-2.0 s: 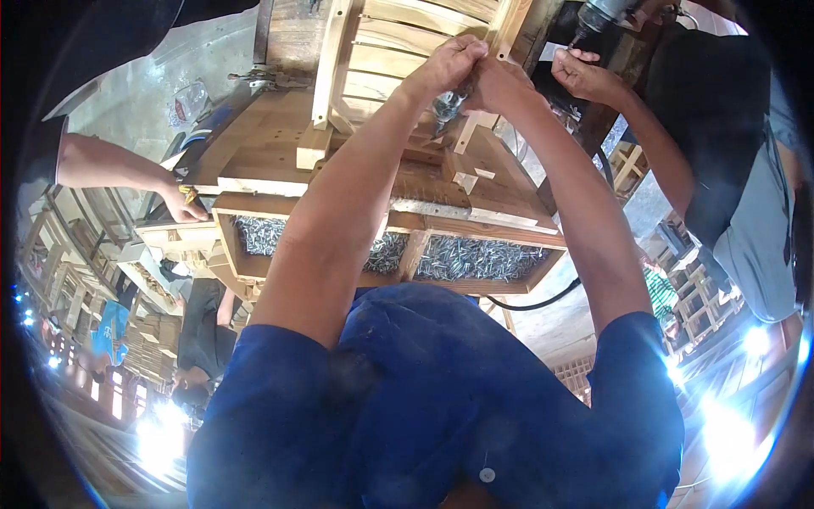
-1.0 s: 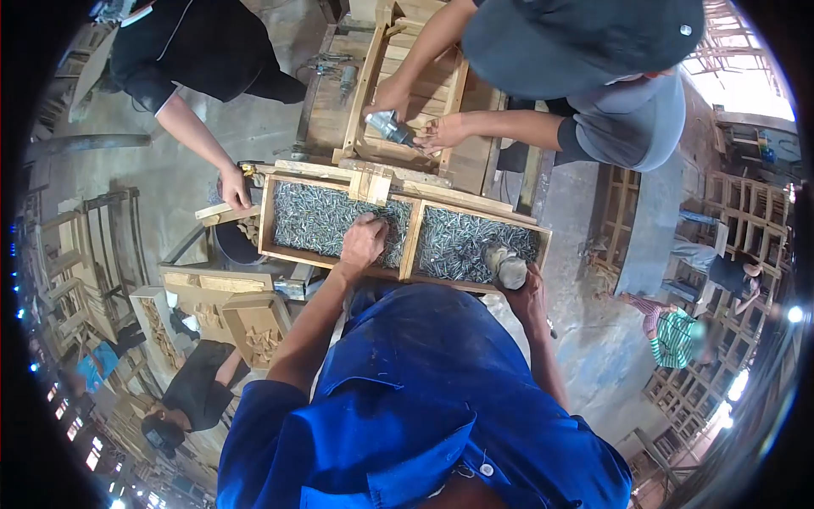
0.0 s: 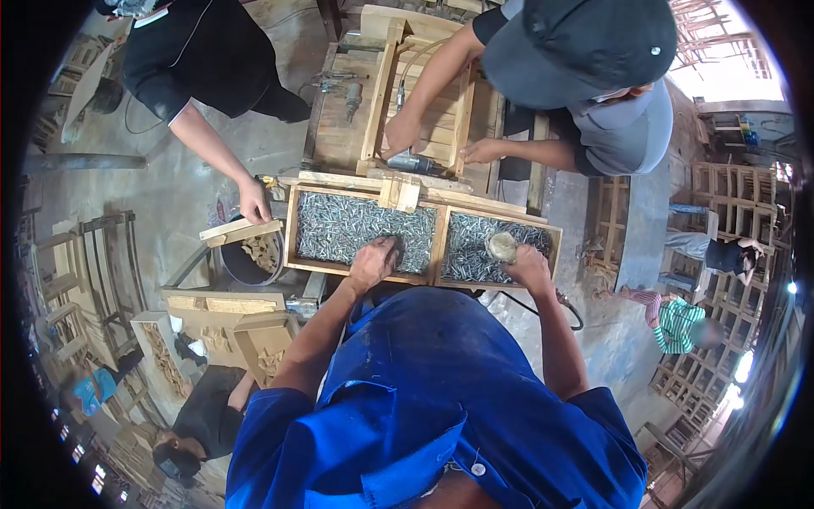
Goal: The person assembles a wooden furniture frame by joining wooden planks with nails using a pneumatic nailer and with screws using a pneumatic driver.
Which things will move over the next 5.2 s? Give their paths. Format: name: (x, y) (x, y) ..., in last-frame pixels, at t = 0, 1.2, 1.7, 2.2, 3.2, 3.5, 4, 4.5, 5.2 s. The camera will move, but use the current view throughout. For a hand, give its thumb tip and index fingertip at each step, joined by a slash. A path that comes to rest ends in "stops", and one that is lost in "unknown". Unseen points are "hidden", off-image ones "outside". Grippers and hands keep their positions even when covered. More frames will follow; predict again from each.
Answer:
pneumatic driver with black air hose: (501, 247) (505, 273) (518, 266) (499, 268) (499, 268) (500, 266) (501, 267) (494, 252) (499, 268)
left hand: (396, 252)/(397, 239) (410, 253)/(392, 239) (409, 256)/(393, 244) (407, 254)/(393, 242) (404, 255)/(399, 256) stops
right hand: (503, 266)/(518, 258) (517, 287)/(520, 276) (518, 278)/(522, 256) (509, 283)/(512, 261) (502, 283)/(509, 259) (505, 281)/(513, 264) (511, 282)/(514, 265) (487, 264)/(495, 237) (504, 281)/(509, 259)

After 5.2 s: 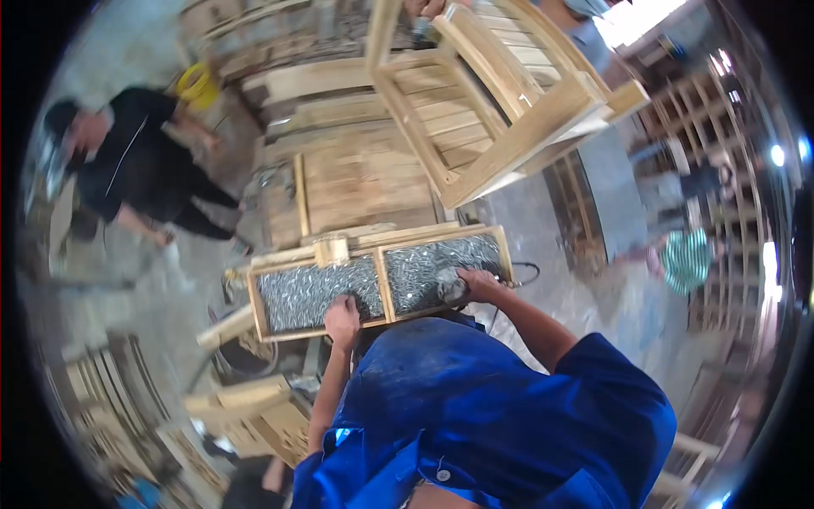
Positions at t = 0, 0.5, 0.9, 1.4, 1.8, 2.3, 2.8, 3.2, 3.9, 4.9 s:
pneumatic driver with black air hose: (450, 285) (449, 284) (448, 286) hidden hidden hidden (449, 283) (448, 282) (461, 291) (486, 275)
left hand: (352, 298)/(350, 301) (359, 299)/(353, 302) (343, 290)/(345, 294) (341, 289)/(345, 289) (378, 298)/(383, 302) (416, 310)/(416, 314) (353, 293)/(353, 290) (348, 291)/(351, 284) (407, 272)/(408, 268) (415, 264)/(420, 267)
right hand: (461, 295)/(457, 273) (465, 295)/(458, 275) (463, 290)/(459, 273) (428, 279)/(423, 252) (387, 267)/(375, 243) (424, 280)/(420, 257) (460, 295)/(461, 275) (461, 288)/(460, 273) (481, 304)/(474, 282) (484, 302)/(482, 285)

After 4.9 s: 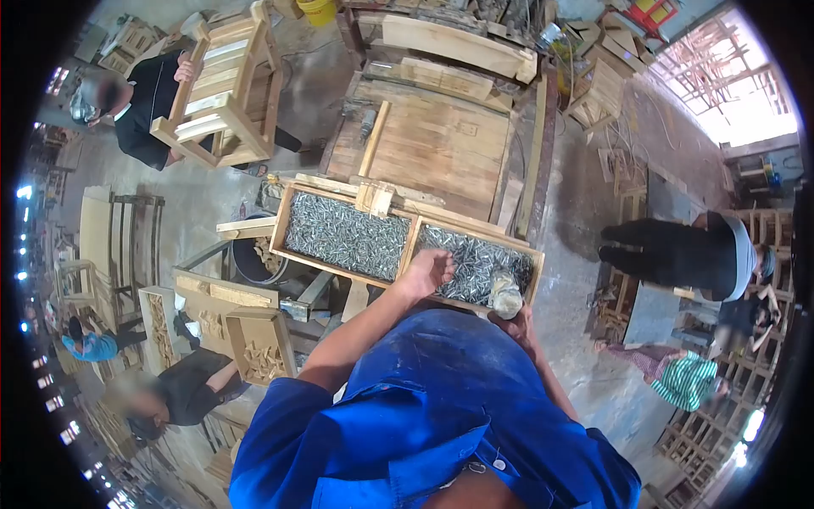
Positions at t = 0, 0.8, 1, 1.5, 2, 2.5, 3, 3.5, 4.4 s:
pneumatic driver with black air hose: (505, 293) (512, 315) (510, 318) (502, 303) (443, 279) (410, 262) (441, 248) (436, 208) (438, 127)
small metal screw: hidden hidden hidden hidden (393, 246) (381, 209) (412, 191) (408, 161) hidden
left hand: (445, 248)/(448, 254) (445, 248)/(439, 248) (447, 247)/(443, 246) (439, 267)/(440, 264) (394, 250)/(399, 252) (379, 214)/(381, 217) (405, 182)/(403, 192) (405, 151)/(405, 158) (410, 117)/(415, 117)
right hand: (490, 316)/(498, 300) (496, 333)/(504, 320) (497, 336)/(503, 324) (487, 324)/(494, 306) (420, 303)/(432, 286) (385, 287)/(403, 275) (425, 280)/(431, 245) (430, 240)/(430, 209) (413, 149)/(430, 138)

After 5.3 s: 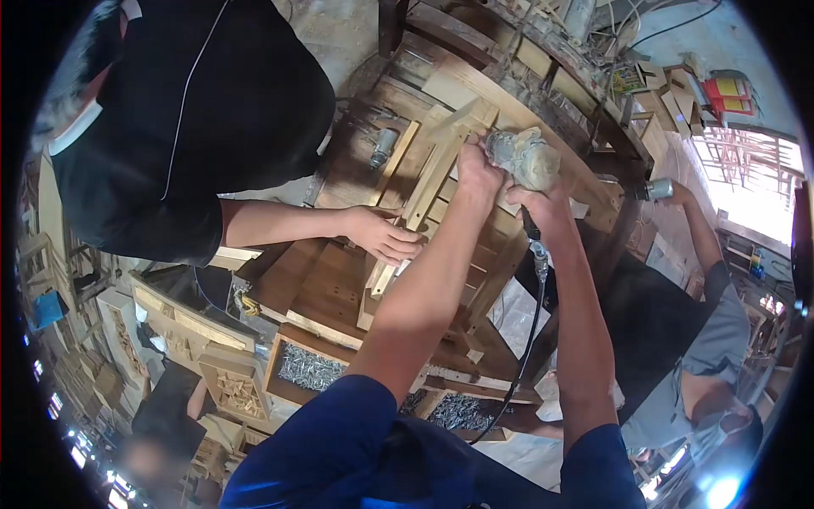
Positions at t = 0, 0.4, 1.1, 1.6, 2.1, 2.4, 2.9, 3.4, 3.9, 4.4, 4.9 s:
pneumatic driver with black air hose: (524, 155) (504, 141) (493, 135) (504, 134) (508, 138) (517, 138) (499, 137) (499, 129) (495, 380) (488, 363) (465, 270)
left hand: (477, 131)/(483, 129) (468, 131)/(474, 126) (460, 127)/(464, 126) (511, 73)/(501, 80) (536, 105)/(524, 100) (545, 107)/(535, 100) (530, 101)/(516, 97) (474, 67)/(473, 76) (428, 316)/(438, 308) (431, 293)/(431, 297) (427, 221)/(434, 227)
right hand: (513, 196)/(511, 183) (496, 175)/(495, 164) (488, 170)/(488, 164) (490, 174)/(493, 168) (485, 168)/(490, 162) (491, 168)/(497, 162) (475, 166)/(483, 161) (482, 174)/(487, 165) (463, 413)/(475, 384) (455, 400)/(465, 368) (443, 301)/(452, 285)

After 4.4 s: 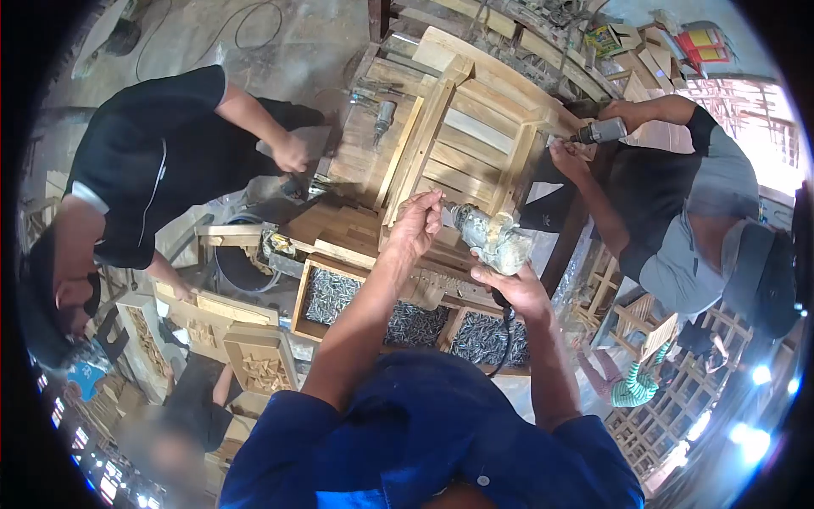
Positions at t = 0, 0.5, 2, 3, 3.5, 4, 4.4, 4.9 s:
pneumatic driver with black air hose: (495, 237) (457, 168) (437, 156) (430, 144) (434, 149) (477, 244) (522, 362) (547, 424)
left hand: (438, 191)/(439, 195) (429, 150)/(435, 152) (421, 151)/(425, 151) (412, 106)/(416, 118) (453, 126)/(435, 123) (480, 106)/(469, 103) (401, 238)/(406, 228) (458, 299)/(466, 296)
right hand: (472, 272)/(477, 248) (450, 203)/(455, 191) (441, 188)/(442, 178) (435, 179)/(439, 171) (430, 177)/(436, 169) (439, 185)/(446, 178) (478, 349)/(490, 325) (511, 407)/(531, 393)

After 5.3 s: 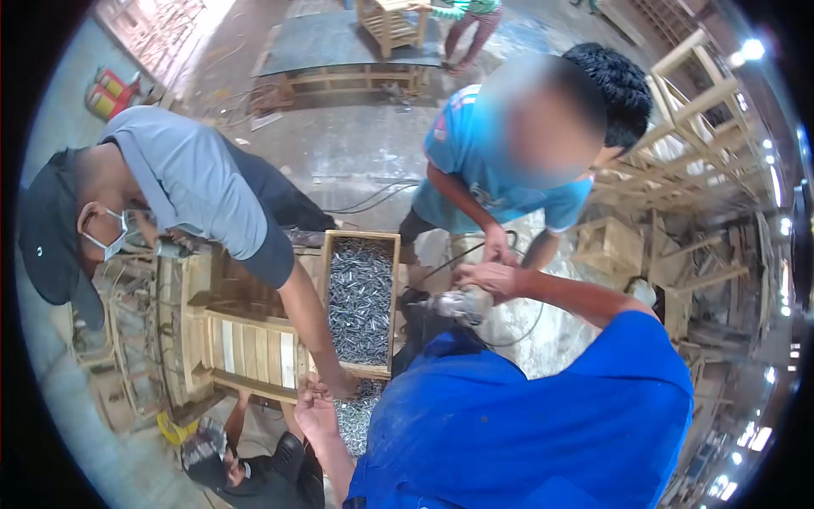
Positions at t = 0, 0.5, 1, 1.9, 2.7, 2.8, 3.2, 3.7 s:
pneumatic driver with black air hose: (463, 304) (500, 287) (551, 233) (461, 304) stops
left hand: (305, 392)/(300, 381) (316, 381)/(313, 375) (352, 367)/(340, 366) (359, 415)/(358, 415) (378, 369)/(372, 369) (418, 401)/(411, 401) (500, 388)/(494, 388) (558, 375)/(553, 373)
right hand: (483, 303)/(455, 290) (510, 292)/(500, 279) (563, 226)/(557, 232) (393, 339)/(376, 325) (499, 350)/(482, 346) (515, 323)/(499, 317) (529, 267)/(516, 253) (540, 326)/(537, 321)

